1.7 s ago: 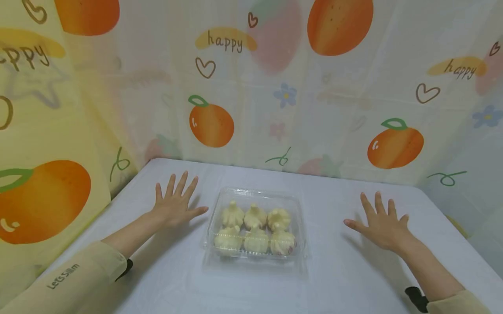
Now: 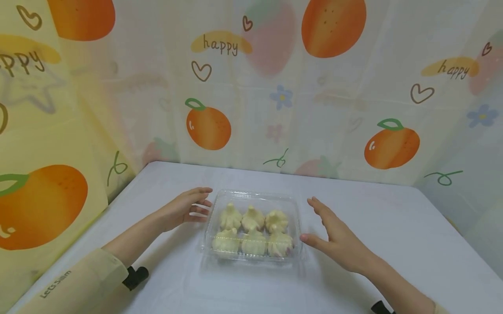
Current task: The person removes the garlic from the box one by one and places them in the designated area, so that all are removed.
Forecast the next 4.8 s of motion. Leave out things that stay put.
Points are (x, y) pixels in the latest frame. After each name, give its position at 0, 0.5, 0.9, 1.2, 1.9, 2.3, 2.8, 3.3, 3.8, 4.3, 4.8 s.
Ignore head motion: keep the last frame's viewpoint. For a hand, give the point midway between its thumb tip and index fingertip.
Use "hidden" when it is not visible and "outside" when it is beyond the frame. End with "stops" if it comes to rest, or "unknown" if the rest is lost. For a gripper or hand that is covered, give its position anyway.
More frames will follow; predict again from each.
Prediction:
left hand: (206, 192) (209, 201) (209, 204) stops
right hand: (300, 215) (287, 226) (283, 232) (280, 234) (279, 232) (282, 234) (283, 235) (284, 235) (285, 236) (288, 238) (290, 240)

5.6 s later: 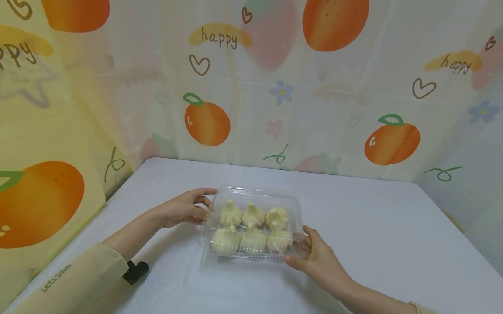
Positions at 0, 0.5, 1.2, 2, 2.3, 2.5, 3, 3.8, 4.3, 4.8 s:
clear plastic clamshell box lid: (254, 218) (254, 218) (254, 217) (254, 217) (254, 216) (254, 216) (254, 217) (254, 219) (254, 210) (255, 189)
right hand: (289, 240) (289, 238) (291, 234) (294, 237) (294, 236) (294, 236) (294, 235) (297, 235) (297, 230) (297, 206)

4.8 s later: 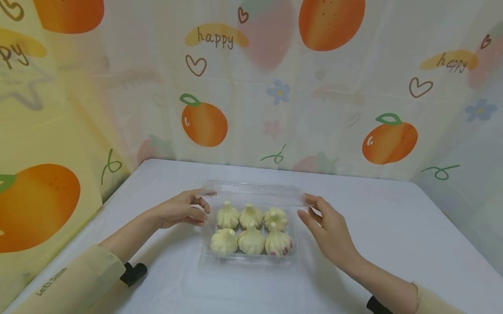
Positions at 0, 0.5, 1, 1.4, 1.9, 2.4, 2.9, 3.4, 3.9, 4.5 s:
clear plastic clamshell box lid: (252, 189) (253, 163) (254, 160) (253, 169) (255, 182) stops
left hand: (207, 204) (208, 204) (208, 204) (208, 205) (208, 205) (209, 204) (213, 196) (219, 197) stops
right hand: (295, 206) (291, 170) (289, 168) (288, 175) (288, 182) (287, 183) (292, 177) (295, 171) (289, 168) (273, 197)

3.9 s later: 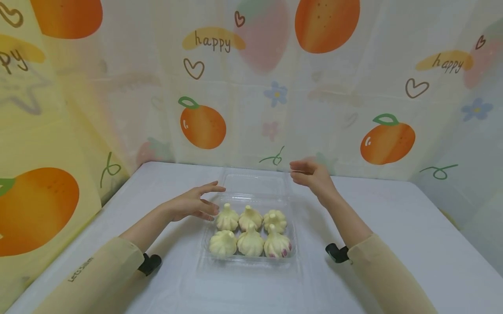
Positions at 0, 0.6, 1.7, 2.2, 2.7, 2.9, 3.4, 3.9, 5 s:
purple-streaked garlic bulb: (277, 245) (277, 245) (277, 245) (277, 246) (277, 243) (277, 241) (277, 233) (279, 227) (302, 200)
right hand: (287, 169) (271, 198) (268, 232) (267, 236) (268, 234) (268, 231) (270, 223) (274, 217) (300, 189)

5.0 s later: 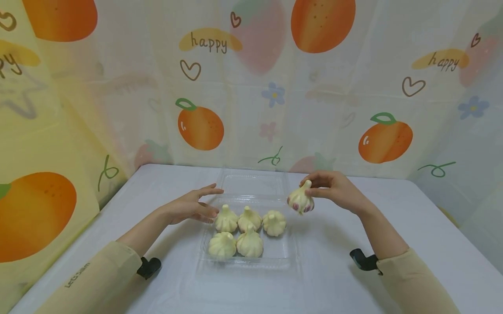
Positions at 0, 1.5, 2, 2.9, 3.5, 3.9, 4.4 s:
purple-streaked garlic bulb: (301, 200) (320, 198) (319, 198) (318, 198) (316, 196) stops
right hand: (298, 189) (316, 189) (317, 191) (315, 189) (314, 189) (315, 188) (314, 182)

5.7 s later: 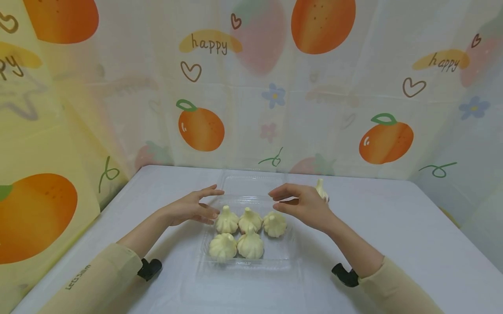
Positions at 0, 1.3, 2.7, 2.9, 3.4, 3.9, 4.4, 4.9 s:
white garlic bulb: (250, 246) (250, 246) (250, 246) (250, 246) (251, 241) (253, 235) (258, 221) (271, 204)
right hand: (267, 202) (243, 231) (244, 236) (244, 235) (247, 231) (249, 223) (256, 211) (271, 195)

